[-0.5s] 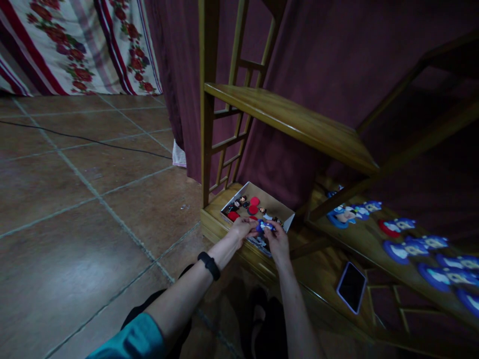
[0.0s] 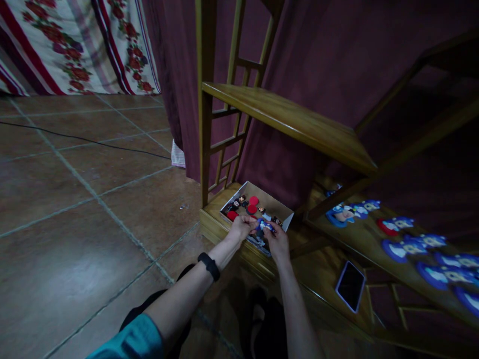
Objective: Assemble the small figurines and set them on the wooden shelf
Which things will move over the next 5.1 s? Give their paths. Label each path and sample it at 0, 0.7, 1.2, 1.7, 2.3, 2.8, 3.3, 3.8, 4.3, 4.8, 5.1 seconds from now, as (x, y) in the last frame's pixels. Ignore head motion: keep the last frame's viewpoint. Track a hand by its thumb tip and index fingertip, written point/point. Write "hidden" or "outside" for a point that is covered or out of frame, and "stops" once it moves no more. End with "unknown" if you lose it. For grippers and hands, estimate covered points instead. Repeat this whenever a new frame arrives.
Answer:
small white and purple figurine: (265, 226) (265, 227) (265, 227) (262, 230) (261, 222) (261, 224) (261, 225) (260, 222) (260, 221) (260, 237) (263, 260)
left hand: (265, 224)/(261, 225) (263, 225)/(259, 225) (263, 225)/(258, 225) (261, 225)/(256, 226) (256, 225)/(256, 224) (258, 225)/(257, 223) (258, 227)/(256, 225) (256, 224)/(258, 222) (257, 226)/(257, 223) (259, 239)/(255, 233) (261, 267)/(257, 253)
right hand: (266, 229)/(266, 222) (265, 230)/(265, 223) (266, 230)/(265, 223) (262, 232)/(262, 223) (263, 227)/(262, 221) (265, 226)/(263, 224) (262, 227)/(260, 227) (268, 224)/(266, 221) (267, 225)/(265, 224) (266, 241)/(265, 232) (269, 267)/(269, 251)

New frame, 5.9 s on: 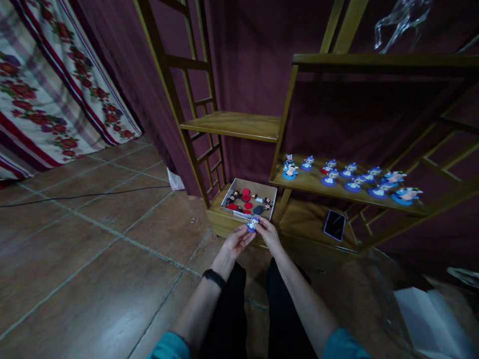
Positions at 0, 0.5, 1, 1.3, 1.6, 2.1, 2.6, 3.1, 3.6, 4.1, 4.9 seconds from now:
small white and purple figurine: (252, 224) (252, 230) (251, 231) (253, 233) (253, 232) (251, 232) (250, 230) (248, 232) (249, 232) (252, 234) (256, 235)
left hand: (247, 227)/(248, 227) (248, 234)/(247, 233) (246, 235)/(247, 232) (249, 236)/(249, 232) stops
right hand: (256, 224)/(255, 218) (254, 230)/(254, 222) (256, 235)/(255, 230) (257, 235)/(256, 235) (258, 234)/(257, 235) (257, 233)/(255, 232) (253, 237)/(254, 228) (252, 239)/(253, 227) (254, 239)/(254, 227) (257, 240)/(254, 229) (262, 232)/(258, 230)

